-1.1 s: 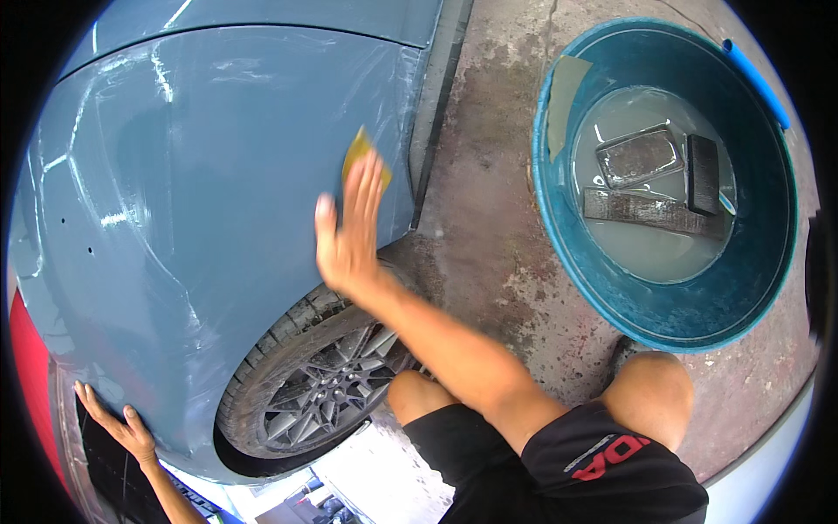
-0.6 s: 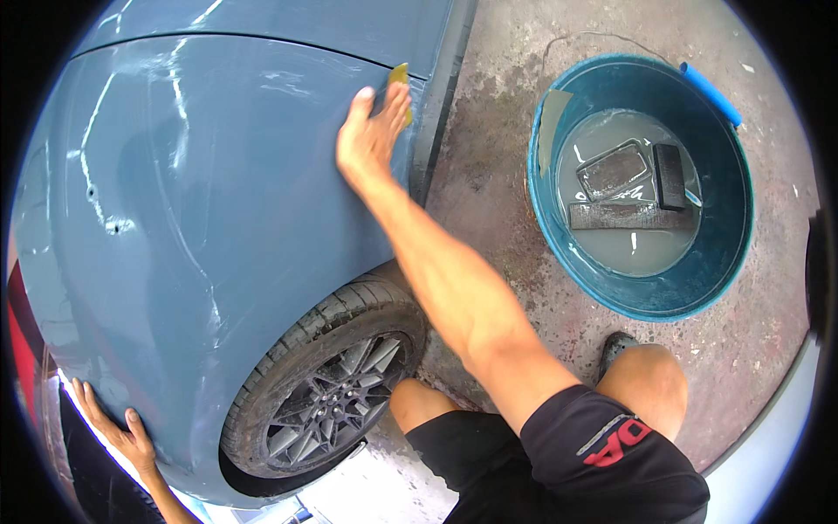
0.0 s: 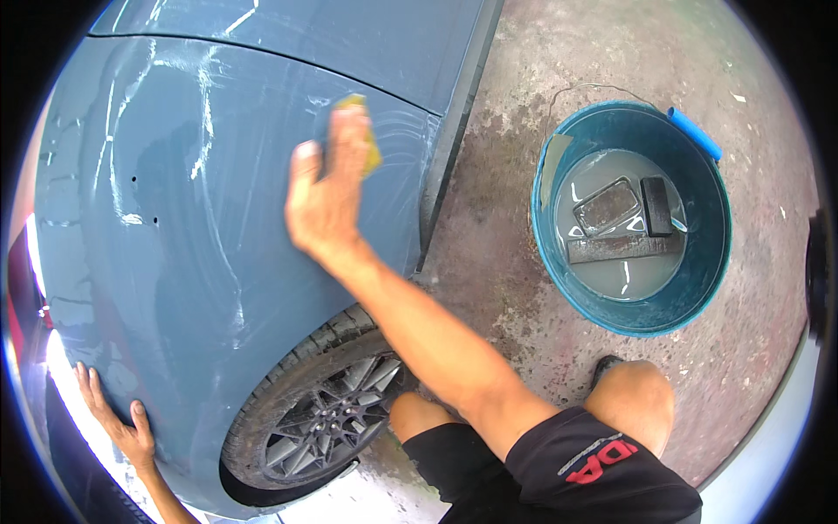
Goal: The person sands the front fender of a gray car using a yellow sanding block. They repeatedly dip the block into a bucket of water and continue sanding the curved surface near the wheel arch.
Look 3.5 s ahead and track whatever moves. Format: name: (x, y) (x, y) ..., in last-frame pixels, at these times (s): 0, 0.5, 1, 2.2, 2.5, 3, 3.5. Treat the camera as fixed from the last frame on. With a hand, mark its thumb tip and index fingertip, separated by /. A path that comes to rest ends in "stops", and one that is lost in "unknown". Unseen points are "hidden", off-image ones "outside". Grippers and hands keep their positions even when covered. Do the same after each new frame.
yellow sanding sheet: (356, 136) (414, 135) (380, 131) (407, 128) (352, 198) (415, 227) (330, 257)
right hand: (303, 149)/(351, 113) (391, 105)/(418, 111) (331, 136)/(375, 106) (375, 108)/(411, 103) (302, 220)/(346, 180) (410, 183)/(427, 198) (283, 251)/(335, 224)

